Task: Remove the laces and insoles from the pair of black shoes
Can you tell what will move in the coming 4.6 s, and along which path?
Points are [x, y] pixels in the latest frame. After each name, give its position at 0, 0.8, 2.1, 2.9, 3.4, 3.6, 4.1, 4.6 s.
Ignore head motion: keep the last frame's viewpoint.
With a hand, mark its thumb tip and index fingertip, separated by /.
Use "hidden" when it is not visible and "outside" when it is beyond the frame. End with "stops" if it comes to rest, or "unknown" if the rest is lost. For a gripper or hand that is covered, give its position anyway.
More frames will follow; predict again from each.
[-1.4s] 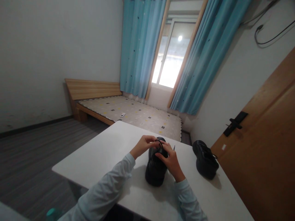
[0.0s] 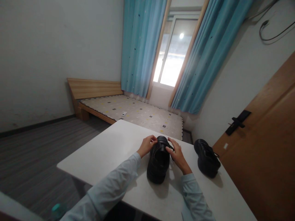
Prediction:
black shoelace: [160, 142] [160, 135] [153, 136] [147, 137] [151, 139] [153, 140] [153, 141] [151, 138]
left hand: [157, 142]/[157, 142] [155, 133]/[154, 134] [147, 130]/[147, 131] [135, 121]/[136, 122] [153, 135]/[155, 131] [154, 143]/[157, 140] [155, 143]/[154, 143] [151, 138]/[150, 139]
right hand: [167, 147]/[167, 138] [163, 151]/[167, 139] [166, 152]/[170, 140] stops

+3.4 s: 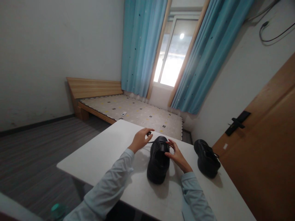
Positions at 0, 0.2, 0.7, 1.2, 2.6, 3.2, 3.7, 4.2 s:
black shoe: [159, 161] [158, 161] [158, 161] [158, 161] [158, 161] [158, 164] [160, 165] [159, 167]
black shoelace: [151, 139] [153, 140] [153, 142] [151, 138] [120, 133] [124, 135] stops
left hand: [153, 135]/[155, 132] [154, 143]/[157, 140] [155, 144]/[154, 143] [151, 139]/[150, 139] [134, 135]/[132, 132] [167, 153]/[168, 154] [165, 161]/[165, 159] [165, 163]/[165, 162]

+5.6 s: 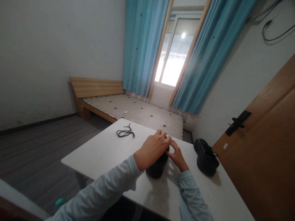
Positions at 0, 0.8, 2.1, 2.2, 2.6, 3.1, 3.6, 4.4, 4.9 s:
black shoe: [158, 164] [158, 143] [155, 157] [156, 157] [156, 157] [158, 153] [159, 155] [137, 134] [126, 132]
gray insole: hidden [149, 174] [127, 132] [126, 132] [129, 129] [124, 135] [124, 135] hidden hidden
left hand: [166, 143]/[167, 141] [142, 183]/[146, 178] [122, 134]/[126, 129] [121, 135]/[125, 130] [130, 132]/[132, 129] [159, 173]/[162, 162] [159, 174]/[161, 167] [134, 141]/[140, 135] [122, 137]/[126, 132]
right hand: [164, 150]/[164, 142] [159, 158]/[156, 156] [162, 147]/[165, 140] [162, 147]/[164, 141] [162, 147]/[163, 142] [163, 147]/[164, 142] [171, 142]/[169, 143] [172, 145]/[168, 148] [172, 145]/[169, 149]

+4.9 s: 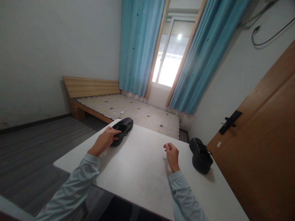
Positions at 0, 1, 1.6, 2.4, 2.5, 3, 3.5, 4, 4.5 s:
black shoe: [201, 155] [201, 152] [190, 151] [156, 155] [156, 156] [155, 160] stops
black shoelace: [203, 149] [203, 149] hidden hidden hidden [158, 147] [157, 151] [161, 151] [165, 154]
left hand: [118, 137]/[122, 132] [122, 139]/[127, 134] [155, 142]/[156, 143] [159, 146]/[162, 141] [159, 149]/[162, 142] [159, 154]/[162, 142] [158, 155]/[160, 142] stops
right hand: [167, 144]/[164, 148] [201, 158]/[203, 156] [188, 148]/[190, 146] [151, 161]/[152, 160] [150, 163]/[152, 161] [161, 149]/[161, 151] [159, 154]/[161, 154] [167, 144]/[166, 148] [174, 141]/[174, 146]

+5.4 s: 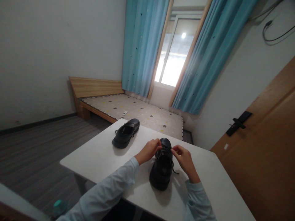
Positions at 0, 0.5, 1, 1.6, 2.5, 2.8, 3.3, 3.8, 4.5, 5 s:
black shoelace: [167, 153] [161, 150] [163, 152] stops
left hand: [162, 147]/[161, 148] [152, 140]/[153, 137] [165, 158]/[165, 150] [164, 155]/[165, 151] [164, 152]/[165, 148] [163, 152]/[164, 147] [163, 152]/[166, 149] [162, 153]/[165, 148] [161, 151]/[162, 150] [158, 140]/[157, 142]
right hand: [171, 149]/[172, 152] [168, 158]/[167, 152] [169, 157]/[166, 152] [170, 158]/[165, 152] [169, 152]/[170, 154] [166, 155]/[167, 153] [169, 153]/[169, 153] [168, 155]/[168, 155] [171, 155]/[169, 155] [183, 149]/[179, 155]

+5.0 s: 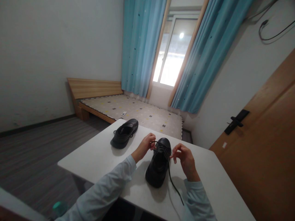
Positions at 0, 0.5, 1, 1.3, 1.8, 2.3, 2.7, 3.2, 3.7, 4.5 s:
black shoelace: [162, 150] [163, 149] [165, 150] [165, 150] [166, 150] [174, 142] [173, 148] [162, 150] [162, 149] [161, 148]
left hand: [155, 138]/[154, 140] [159, 145]/[161, 141] [160, 154]/[165, 145] [160, 154]/[164, 146] [160, 154]/[164, 145] [160, 154]/[164, 146] [162, 154]/[164, 144] [163, 150]/[161, 149] [163, 148]/[162, 148] [161, 142]/[157, 140]
right hand: [179, 147]/[176, 153] [166, 150]/[167, 152] [166, 147]/[167, 150] [166, 147]/[168, 147] [169, 148]/[172, 142] [182, 142]/[183, 140] [179, 143]/[178, 142] [162, 154]/[165, 143] stops

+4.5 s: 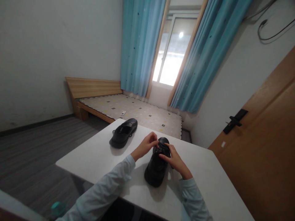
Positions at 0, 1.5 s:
left hand: [160, 143]/[156, 141] [159, 151]/[161, 145]
right hand: [161, 155]/[164, 143] [165, 148]/[166, 150]

